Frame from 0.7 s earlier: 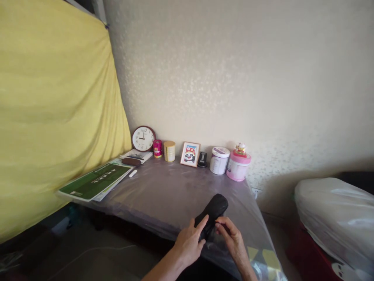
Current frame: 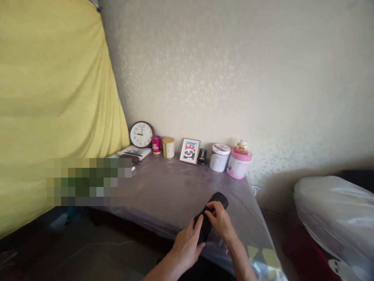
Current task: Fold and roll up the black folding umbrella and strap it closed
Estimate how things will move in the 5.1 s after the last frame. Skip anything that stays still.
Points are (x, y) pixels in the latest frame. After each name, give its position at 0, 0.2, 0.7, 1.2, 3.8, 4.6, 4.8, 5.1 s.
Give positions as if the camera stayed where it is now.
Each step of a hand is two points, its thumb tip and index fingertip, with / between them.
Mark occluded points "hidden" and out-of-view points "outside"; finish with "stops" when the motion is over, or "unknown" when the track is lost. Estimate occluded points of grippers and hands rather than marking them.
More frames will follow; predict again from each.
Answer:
black folding umbrella: (209, 216) (208, 217) (207, 215) (200, 210) (214, 209) (217, 214) stops
left hand: (199, 244)/(201, 215) (197, 247)/(197, 215) (187, 249)/(198, 217) (186, 230)/(185, 211) (200, 235)/(205, 212) (202, 237)/(203, 210) (201, 238)/(202, 210) (199, 247)/(207, 214)
right hand: (207, 211)/(207, 207) (212, 203)/(210, 202) (213, 213)/(209, 208) (235, 220)/(233, 217) (239, 230)/(242, 236) (240, 210)/(234, 198) (236, 205)/(228, 199) (224, 196)/(218, 193)

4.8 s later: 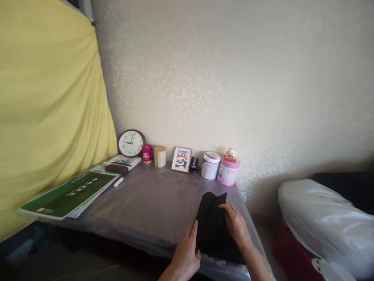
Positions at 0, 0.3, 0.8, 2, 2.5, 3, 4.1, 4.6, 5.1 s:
left hand: (195, 251)/(195, 221) (193, 262)/(200, 225) (196, 260)/(197, 231) (196, 263)/(202, 225) (195, 261)/(202, 224) (197, 263)/(201, 225) (199, 256)/(204, 229) (196, 260)/(201, 227) (197, 257)/(199, 224)
right hand: (227, 212)/(219, 207) (216, 204)/(210, 201) (203, 206)/(200, 200) (229, 205)/(228, 203) (235, 226)/(236, 228) (209, 208)/(208, 206) (198, 216)/(194, 218) (201, 204)/(198, 206) (230, 204)/(230, 202)

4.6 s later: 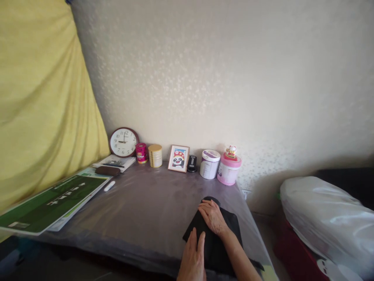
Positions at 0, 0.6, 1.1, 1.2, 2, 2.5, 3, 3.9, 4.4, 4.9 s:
left hand: (195, 274)/(201, 234) (196, 270)/(199, 231) (198, 267)/(199, 230) (198, 267)/(198, 230) (198, 268)/(198, 230) (201, 267)/(199, 234) (208, 269)/(207, 239) (194, 264)/(202, 230) (192, 266)/(198, 226) (193, 268)/(199, 226)
right hand: (201, 209)/(197, 211) (231, 207)/(231, 204) (240, 229)/(239, 230) (240, 229)/(237, 232) (229, 214)/(224, 214) (204, 203)/(205, 202) (198, 206)/(196, 205) (208, 198)/(205, 195) (238, 220)/(233, 222) (230, 216)/(229, 221)

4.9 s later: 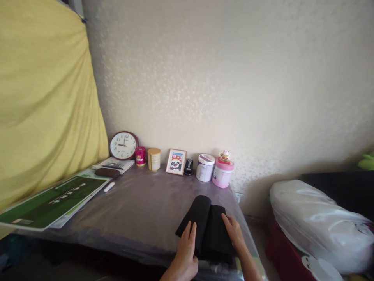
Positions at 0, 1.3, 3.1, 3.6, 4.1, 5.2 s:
black folding umbrella: (202, 225) (199, 226) (205, 213) (200, 221) (204, 226) (202, 226)
left hand: (189, 260)/(195, 223) (185, 266)/(186, 233) (185, 239)/(189, 215) (188, 251)/(188, 219) (188, 263)/(187, 225) (189, 264)/(190, 227)
right hand: (223, 214)/(222, 219) (195, 204)/(194, 205) unknown

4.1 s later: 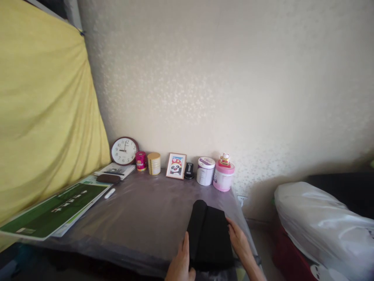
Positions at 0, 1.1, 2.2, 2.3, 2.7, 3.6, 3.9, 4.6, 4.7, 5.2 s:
left hand: (186, 273)/(186, 232) (187, 275)/(189, 235) (186, 257)/(196, 237) (186, 257)/(195, 237) (185, 276)/(193, 235) outside/(191, 234) (189, 279)/(190, 235) (194, 270)/(194, 234) (191, 266)/(192, 233) (183, 268)/(192, 235)
right hand: (227, 225)/(222, 221) (194, 214)/(195, 209) (196, 206)/(192, 205) (196, 204)/(193, 202) (223, 213)/(222, 212) (205, 214)/(203, 213) (194, 212)/(194, 211) (187, 219)/(184, 222) (187, 222)/(183, 224) (192, 207)/(189, 209)

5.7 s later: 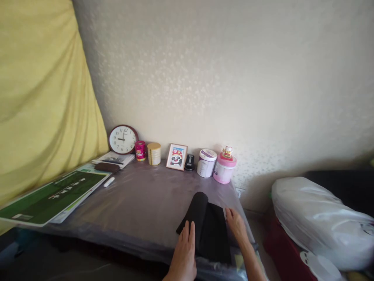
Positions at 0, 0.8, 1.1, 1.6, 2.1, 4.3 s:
left hand: (185, 260)/(192, 225) (187, 265)/(191, 225) (187, 261)/(190, 229) (190, 260)/(190, 234) (187, 256)/(195, 228) (186, 258)/(186, 221)
right hand: (227, 211)/(224, 210) (201, 203)/(200, 201) (193, 203)/(196, 199) (188, 206)/(188, 206) (188, 214)/(184, 215) (224, 224)/(218, 219)

